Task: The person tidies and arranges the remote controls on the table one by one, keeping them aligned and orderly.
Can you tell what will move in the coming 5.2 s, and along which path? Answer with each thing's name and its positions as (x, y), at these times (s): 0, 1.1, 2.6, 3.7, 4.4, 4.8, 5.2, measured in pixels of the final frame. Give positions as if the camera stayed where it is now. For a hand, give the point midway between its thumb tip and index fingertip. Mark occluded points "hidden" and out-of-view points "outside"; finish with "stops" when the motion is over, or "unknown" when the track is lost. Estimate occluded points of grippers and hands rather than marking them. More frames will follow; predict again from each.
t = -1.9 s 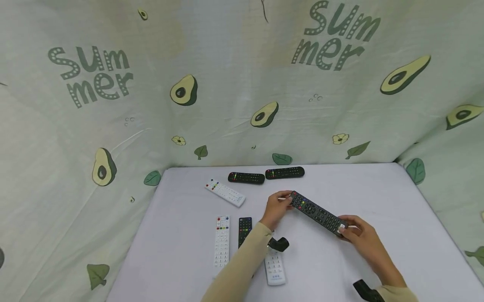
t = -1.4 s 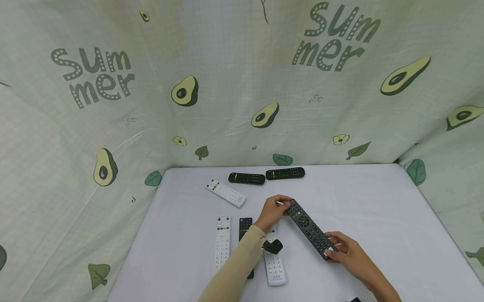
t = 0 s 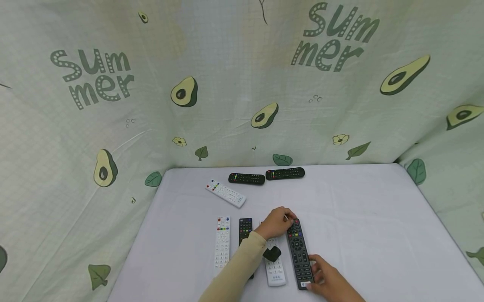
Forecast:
rounded black remote: (285, 174) (285, 174) (285, 174) (285, 174) (287, 175) (290, 179) (293, 185)
left hand: (298, 223) (300, 228) (271, 192) (272, 180) (273, 181) (274, 182) (276, 184)
right hand: (310, 278) (312, 274) (316, 186) (304, 170) (308, 174) (312, 179) (317, 186)

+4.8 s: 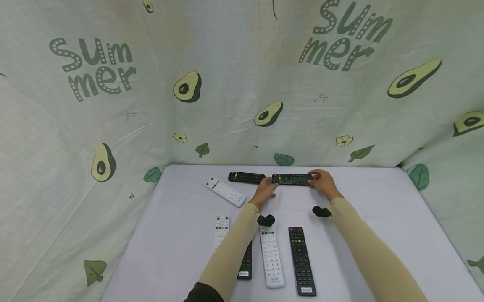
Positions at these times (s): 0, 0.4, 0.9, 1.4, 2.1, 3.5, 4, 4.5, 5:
rounded black remote: (292, 180) (296, 185) (304, 200) (314, 221) (323, 241) (332, 268) (332, 273) (334, 273) (324, 276)
left hand: (276, 181) (278, 184) (282, 192) (292, 207) (305, 219) unknown
right hand: (313, 179) (318, 187) (326, 204) (332, 230) (340, 253) (340, 282) (342, 283) (343, 281) (344, 269)

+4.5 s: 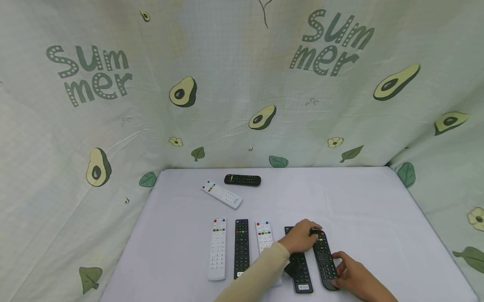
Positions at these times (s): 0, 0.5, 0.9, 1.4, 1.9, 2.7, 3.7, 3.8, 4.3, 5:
rounded black remote: (324, 258) (330, 248) stops
left hand: (325, 235) (313, 227) (292, 216) (265, 206) (241, 201) (207, 197) (202, 189) stops
right hand: (337, 276) (337, 265) (331, 253) (317, 236) (295, 219) (260, 207) (241, 200) (240, 201) (238, 204) (243, 198)

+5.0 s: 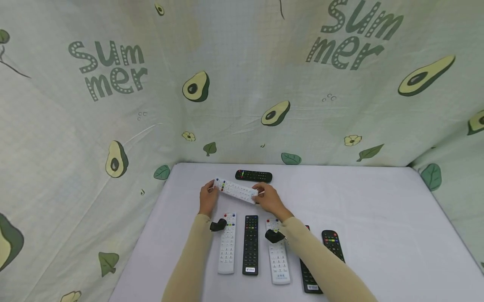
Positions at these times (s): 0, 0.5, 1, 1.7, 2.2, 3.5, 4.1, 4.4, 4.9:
white remote with colored buttons: (237, 191) (252, 195) (275, 204) (311, 221) (334, 235) (364, 251) (368, 258) (371, 262) (372, 267)
left hand: (215, 185) (227, 184) (247, 189) (282, 200) (306, 207) (345, 217) (357, 223) (361, 226) (364, 233)
right hand: (254, 195) (272, 201) (299, 212) (337, 233) (356, 252) (380, 278) (380, 286) (383, 291) (386, 295)

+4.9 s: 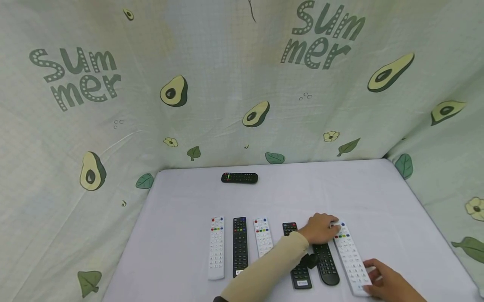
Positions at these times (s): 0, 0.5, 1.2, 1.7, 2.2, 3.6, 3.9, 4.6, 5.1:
white remote with colored buttons: (352, 258) (342, 237) stops
rounded black remote: (240, 178) (240, 178) (240, 178) (240, 178) (240, 178) (240, 178) (239, 178) (241, 184) (250, 187)
left hand: (345, 225) (335, 219) (284, 198) (254, 193) (231, 189) (221, 180) (222, 179) (224, 184) (230, 186)
right hand: (368, 283) (368, 271) (345, 238) (320, 222) (297, 204) (260, 180) (256, 180) (260, 183) (268, 188)

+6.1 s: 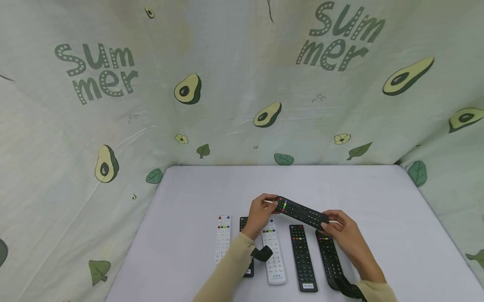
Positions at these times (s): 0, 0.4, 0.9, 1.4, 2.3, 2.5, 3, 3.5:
rounded black remote: (302, 213) (319, 224) (340, 235) (357, 243) (379, 255) (382, 259) (385, 263) (385, 268)
left hand: (280, 202) (298, 209) (322, 214) (343, 216) (369, 227) (374, 229) (379, 235) (378, 239)
right hand: (325, 220) (342, 234) (361, 251) (374, 262) (394, 277) (397, 280) (401, 286) (401, 291)

